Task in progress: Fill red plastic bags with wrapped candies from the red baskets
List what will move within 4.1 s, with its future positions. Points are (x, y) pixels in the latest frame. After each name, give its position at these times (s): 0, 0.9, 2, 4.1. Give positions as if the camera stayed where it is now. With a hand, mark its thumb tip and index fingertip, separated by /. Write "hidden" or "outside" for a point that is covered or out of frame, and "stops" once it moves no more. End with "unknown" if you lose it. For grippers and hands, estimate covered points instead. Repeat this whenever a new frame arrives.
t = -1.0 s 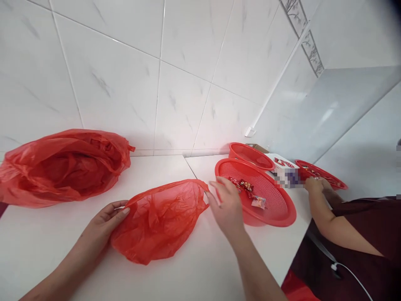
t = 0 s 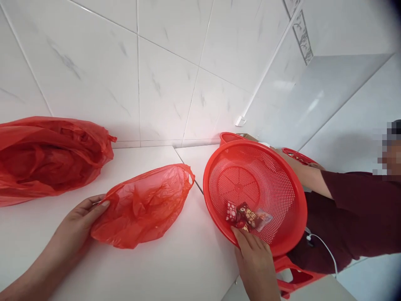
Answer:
large red perforated basket: (254, 196) (242, 206) stops
white and orange candy packet: (262, 220) (262, 220) (262, 220) (230, 174)
dark red and gold candy packet: (248, 215) (248, 217) (222, 181) (150, 203)
red candy packet with gold lettering: (244, 227) hidden (222, 183) (137, 233)
right hand: (241, 243)/(234, 228) (249, 224)/(241, 205) (210, 187)/(201, 186) (228, 175)/(222, 173)

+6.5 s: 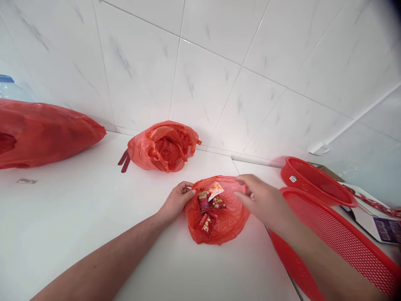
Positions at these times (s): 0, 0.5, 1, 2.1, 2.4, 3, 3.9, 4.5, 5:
white and orange candy packet: (215, 190) (215, 190) (215, 190) (215, 190) (215, 190) (219, 193) (222, 196) (221, 192) (222, 191)
red candy packet with gold lettering: (207, 223) (207, 223) (207, 223) (207, 223) (207, 223) (207, 223) (207, 223) (207, 223) (215, 220)
red candy packet with white pattern: hidden hidden (313, 230) (216, 212) (228, 217) stops

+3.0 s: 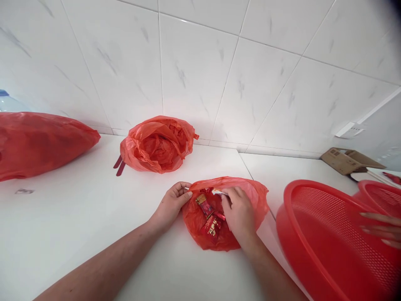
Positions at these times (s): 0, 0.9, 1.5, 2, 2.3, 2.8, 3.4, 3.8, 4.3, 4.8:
red plastic bag (first): (222, 212) (225, 213) (224, 213) (223, 212) (222, 212) (222, 211) (224, 211) (222, 206) (222, 208) (248, 210)
red candy packet with gold lettering: (213, 227) (213, 227) (213, 227) (214, 228) (224, 210) (211, 220) (211, 220) (211, 220) (211, 220) hidden
red candy packet with white pattern: (231, 223) (231, 223) (231, 223) (231, 220) (231, 219) (231, 217) (243, 209) (230, 210) (230, 210) hidden
left hand: (194, 192)/(193, 189) (194, 192)/(194, 189) (194, 193)/(194, 190) (195, 193)/(193, 190) (195, 193)/(193, 190) (194, 193)/(194, 190) (194, 193)/(194, 190) (194, 193)/(194, 190) (195, 211)/(195, 179) (184, 152)/(179, 137)
right hand: (227, 196)/(221, 194) (224, 195)/(226, 188) (229, 197)/(231, 186) (218, 233)/(208, 221) (226, 210)/(219, 201) (232, 201)/(231, 196) (246, 212)/(243, 207) (240, 199)/(237, 191) (251, 191)/(253, 198) (331, 156)/(323, 157)

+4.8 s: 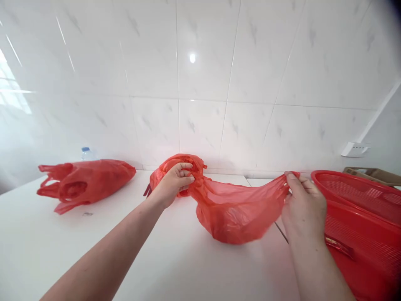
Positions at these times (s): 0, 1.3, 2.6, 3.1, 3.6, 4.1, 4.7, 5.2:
red plastic bag (first): (237, 213) (241, 245) (224, 249) (224, 253) (225, 248) (227, 251) (224, 265) (165, 247)
left hand: (196, 179)/(193, 169) (228, 198)/(231, 202) (196, 268)/(197, 216) (228, 243)/(230, 246) (219, 271)/(216, 224) (216, 268)/(227, 250) (222, 269)/(228, 259) (156, 248)/(152, 251)
right hand: (289, 175)/(288, 176) (238, 182)/(237, 201) (245, 234)/(245, 201) (224, 234)/(223, 241) (236, 247)/(228, 224) (243, 223)/(242, 236) (225, 247)/(224, 255) unknown

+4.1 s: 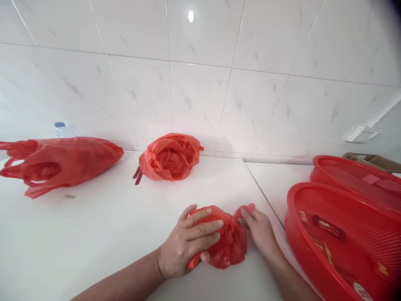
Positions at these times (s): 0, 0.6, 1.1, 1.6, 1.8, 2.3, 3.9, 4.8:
red plastic bag (first): (221, 238) (217, 249) (156, 231) (50, 225) (58, 220) stops
red plastic bag (second): hidden hidden hidden hidden hidden hidden (239, 169) (222, 187)
left hand: (209, 259)/(222, 239) (214, 254)/(220, 244) (143, 234)/(137, 237) (88, 208)/(79, 184) (134, 188)/(137, 170) (173, 165)/(170, 159) (177, 166)/(176, 162) unknown
right hand: (240, 208)/(237, 220) (218, 231)/(216, 237) unknown

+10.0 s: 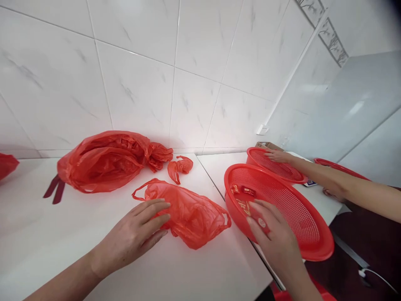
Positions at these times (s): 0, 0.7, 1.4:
large red perforated basket: (277, 211) (290, 226) (290, 219)
left hand: (162, 227)/(169, 220) (230, 223)/(225, 190) (235, 220)/(237, 208)
right hand: (253, 219)/(252, 205) (252, 271)/(253, 249) (263, 245)/(263, 211)

